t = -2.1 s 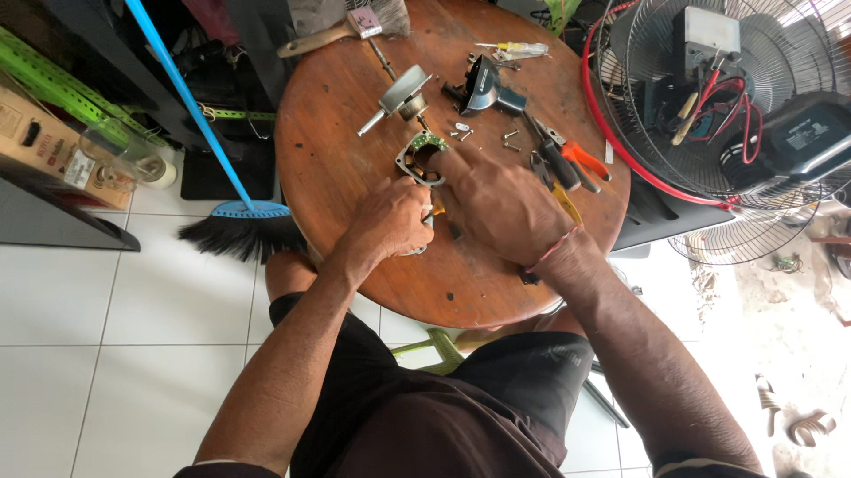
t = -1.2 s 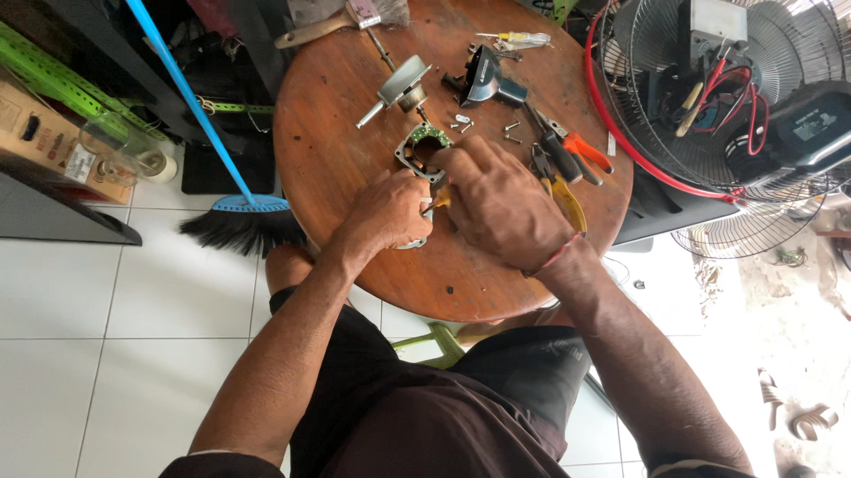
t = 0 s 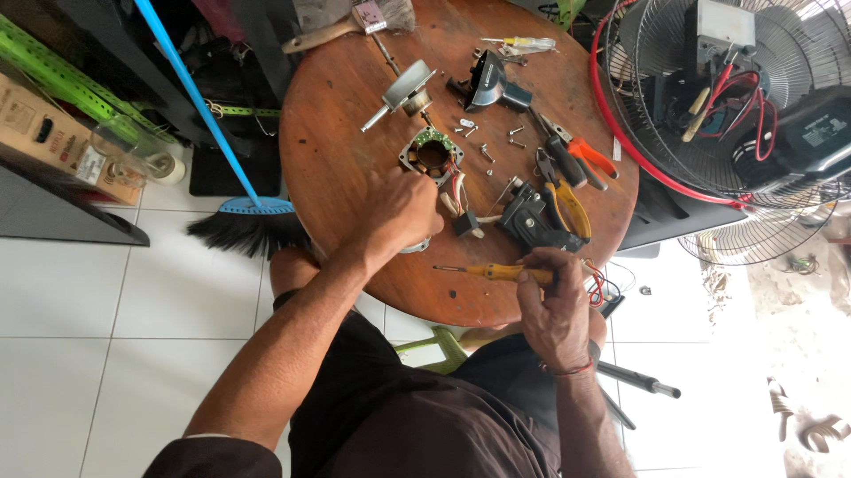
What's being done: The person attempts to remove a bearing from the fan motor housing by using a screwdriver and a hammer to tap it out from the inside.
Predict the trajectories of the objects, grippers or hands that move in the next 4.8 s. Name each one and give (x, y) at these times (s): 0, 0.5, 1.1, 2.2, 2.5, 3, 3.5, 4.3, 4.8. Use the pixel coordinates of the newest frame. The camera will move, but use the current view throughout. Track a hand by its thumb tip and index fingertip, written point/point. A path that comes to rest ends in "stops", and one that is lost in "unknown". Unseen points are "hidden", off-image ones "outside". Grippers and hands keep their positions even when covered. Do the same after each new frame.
yellow-handled screwdriver: (505, 272) (491, 271) (480, 271) (477, 273) (477, 272) (507, 255) (434, 211) (433, 212) (451, 202)
round vented metal motor housing: (416, 244) (415, 241) (403, 239) (397, 229) (397, 229) (409, 228) (414, 234) stops
left hand: (433, 227)/(424, 220) (433, 220)/(425, 214) (420, 223)/(411, 214) (392, 139)/(390, 149) (383, 147)/(378, 160) (411, 260)/(393, 187) (422, 253)/(391, 197) stops
right hand: (528, 277)/(534, 262) (507, 284)/(518, 270) (497, 289)/(508, 275) (495, 293)/(506, 280) (496, 293)/(506, 279) (524, 253)/(541, 228) (428, 223)/(437, 195) (416, 226)/(439, 198) (428, 206)/(463, 185)

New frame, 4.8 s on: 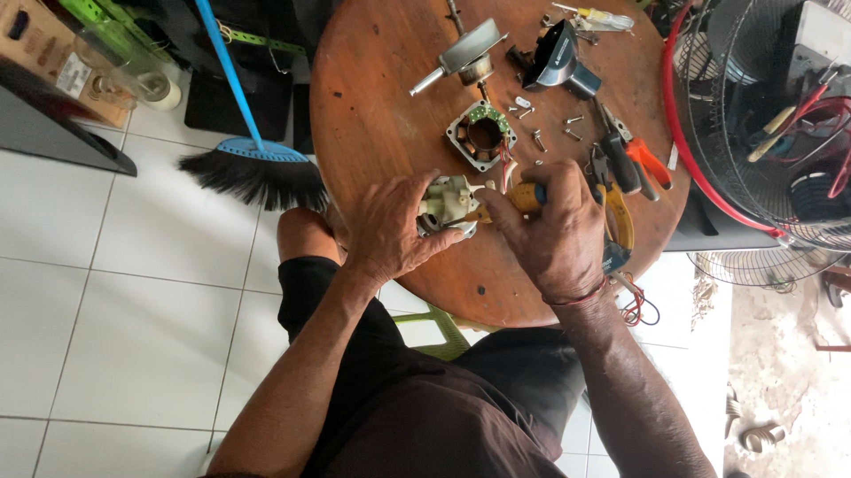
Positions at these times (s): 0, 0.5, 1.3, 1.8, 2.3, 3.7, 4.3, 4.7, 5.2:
yellow-handled screwdriver: (516, 200) (525, 206) hidden hidden hidden hidden (481, 228) (470, 220) (472, 214)
round vented metal motor housing: (448, 216) (448, 216) (437, 217) (427, 213) (454, 186) (431, 219) (437, 229) (435, 225) (448, 223)
cream plastic gearbox: (448, 199) (450, 197) (447, 193) (428, 198) hidden (434, 205) (432, 212) hidden hidden
left hand: (464, 244)/(437, 179) (462, 246)/(436, 180) (461, 243)/(436, 180) (459, 236)/(437, 181) (444, 231)/(434, 187) (463, 239)/(435, 187) (471, 243)/(442, 181) (462, 243)/(453, 225) (487, 245)/(475, 216)
right hand: (488, 200)/(534, 184) (515, 201)/(561, 192) (452, 223)/(512, 224) (477, 221)/(489, 228) (457, 199)/(441, 221) (481, 187)/(459, 174) (485, 206)/(455, 206) (451, 233)/(469, 214) (472, 176)/(448, 169)

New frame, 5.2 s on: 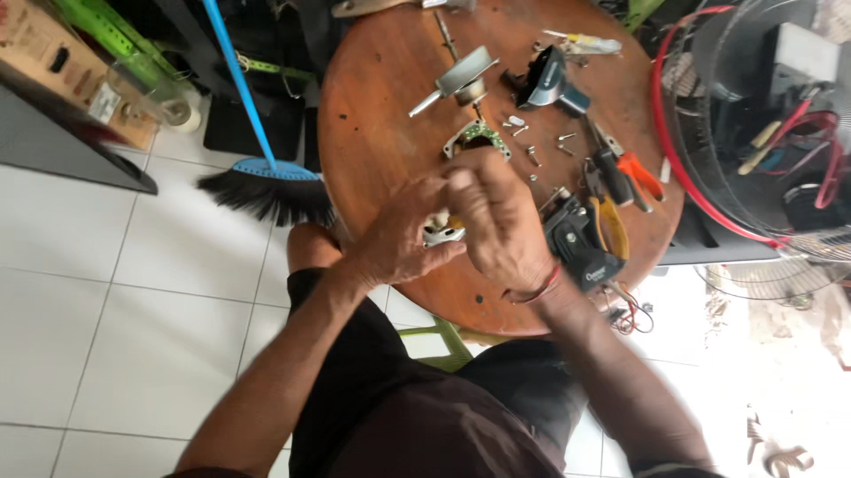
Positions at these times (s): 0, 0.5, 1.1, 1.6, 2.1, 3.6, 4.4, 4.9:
round vented metal motor housing: (441, 234) (458, 169) (446, 203) (435, 233) (431, 236) (444, 234) (442, 239) (437, 230)
cream plastic gearbox: hidden hidden hidden hidden (426, 224) (438, 209) stops
left hand: (475, 252)/(463, 225) (448, 236)/(462, 211) (452, 233)/(459, 219) (436, 241)/(462, 216) (433, 255)/(441, 188) (427, 239)/(432, 185) (429, 236)/(437, 186) (400, 226)/(395, 167)
right hand: (451, 186)/(431, 181) (445, 173)/(430, 201) (437, 212)/(464, 200) (444, 239)/(444, 236) (442, 245)/(454, 230) (464, 236)/(476, 217) (461, 236)/(472, 213) (447, 220)/(468, 208)

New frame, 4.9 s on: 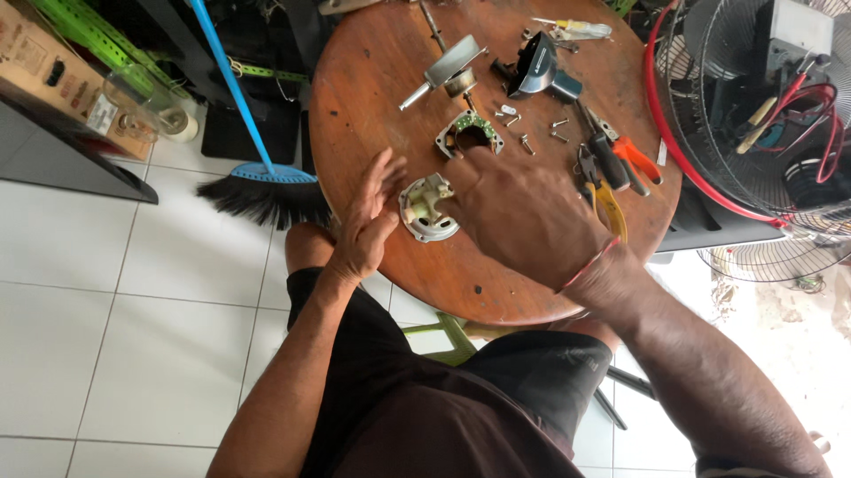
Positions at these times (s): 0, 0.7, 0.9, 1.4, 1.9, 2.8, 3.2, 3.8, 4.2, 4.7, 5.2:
yellow-handled screwdriver: (463, 209) (468, 201) (449, 208) (453, 217) (470, 195) (456, 206) (465, 202) (466, 204) (456, 212) (465, 202) (536, 197)
left hand: (395, 218)/(388, 159) (406, 232)/(419, 179) (408, 231)/(420, 179) (411, 225)/(418, 179) (410, 226)/(418, 180) (405, 220)/(414, 176) (408, 220)/(414, 178) (418, 230)/(419, 181) (417, 229)/(418, 184) (426, 227)/(421, 185) (432, 223)/(420, 187)
right hand: (440, 208)/(462, 196) (444, 206)/(472, 189) (447, 217)/(458, 214) (478, 216)/(448, 215) (451, 200)/(481, 185) (459, 212)/(454, 205) (458, 205)/(459, 194) (441, 207)/(461, 169) (448, 195)/(462, 162) (462, 208)/(443, 184) (535, 209)/(542, 174)

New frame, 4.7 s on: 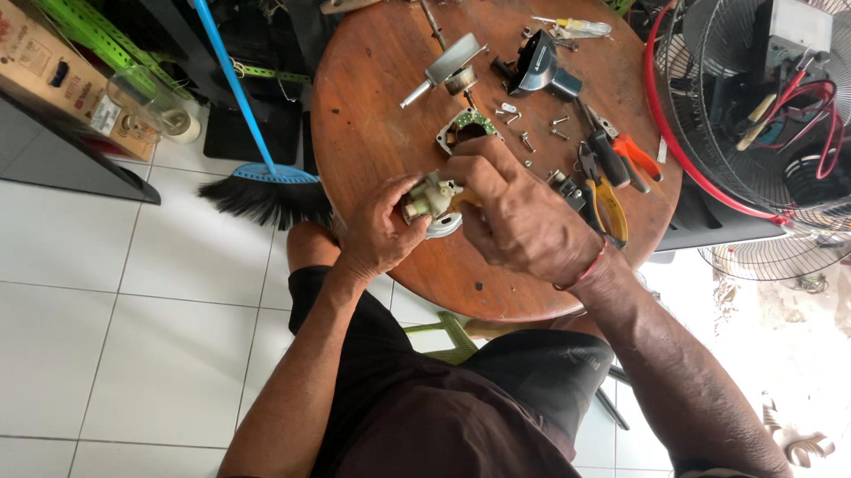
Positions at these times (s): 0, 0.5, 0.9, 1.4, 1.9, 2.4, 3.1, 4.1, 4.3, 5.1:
yellow-handled screwdriver: (465, 197) (535, 192) (567, 195) (609, 161) (642, 256) (581, 302) (551, 286) (516, 321) (510, 327) (589, 250)
round vented metal motor housing: (439, 219) (442, 211) (442, 213) (450, 223) (450, 223) (443, 216) (417, 208) (437, 204) stops
cream plastic gearbox: (431, 197) (433, 195) (436, 191) (438, 195) (440, 199) (441, 202) (424, 196) (425, 169) (410, 151) (409, 139)
left hand: (427, 224)/(422, 182) (433, 220)/(421, 184) (434, 218)/(425, 180) (512, 189)/(514, 163) (520, 159)/(516, 165) (423, 229)/(459, 204) (411, 228)/(428, 168) (449, 203)/(419, 159) (433, 178)/(398, 137) (440, 223)/(424, 167)
right hand: (463, 203)/(444, 178) (534, 203)/(542, 169) (573, 200)/(591, 177) (619, 160)/(648, 143) (653, 261)/(682, 252) (601, 306)/(615, 298) (570, 290)/(589, 283) (448, 239)/(456, 215) (456, 241)/(470, 222) (625, 268)/(635, 266)

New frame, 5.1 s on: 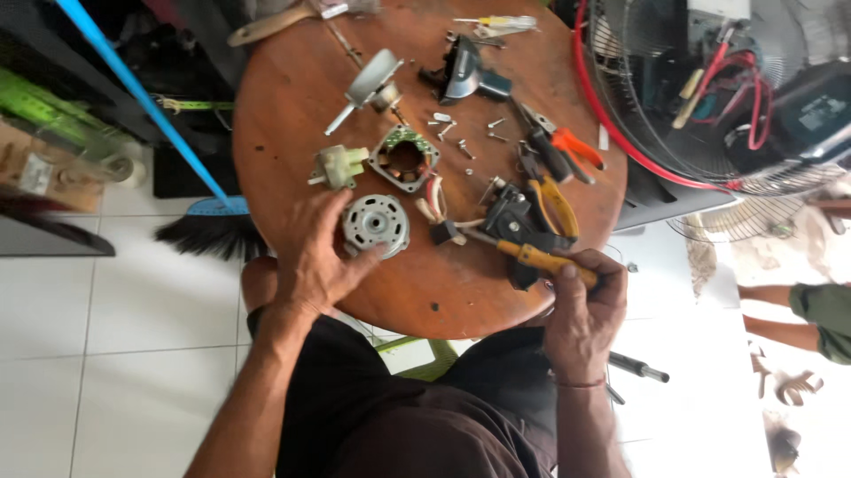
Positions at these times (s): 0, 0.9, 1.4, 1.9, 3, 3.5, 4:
yellow-handled screwdriver: (535, 258) (495, 166) stops
round vented metal motor housing: (375, 226) (354, 224) (361, 226) (368, 226) (357, 223) (335, 224) (330, 224)
rotor shaft with metal end cover: (375, 80) (375, 80) (376, 83) (374, 37) (380, 47) stops
left hand: (382, 250)/(355, 196) (331, 241)/(344, 203) (344, 254)/(352, 211) (350, 251)/(359, 217) (343, 250)/(356, 213) (323, 235)/(339, 209) (322, 235)/(335, 214)
right hand: (570, 273)/(581, 269) (469, 138)/(484, 125) (373, 123)/(375, 63) (388, 64)/(385, 32) outside unknown

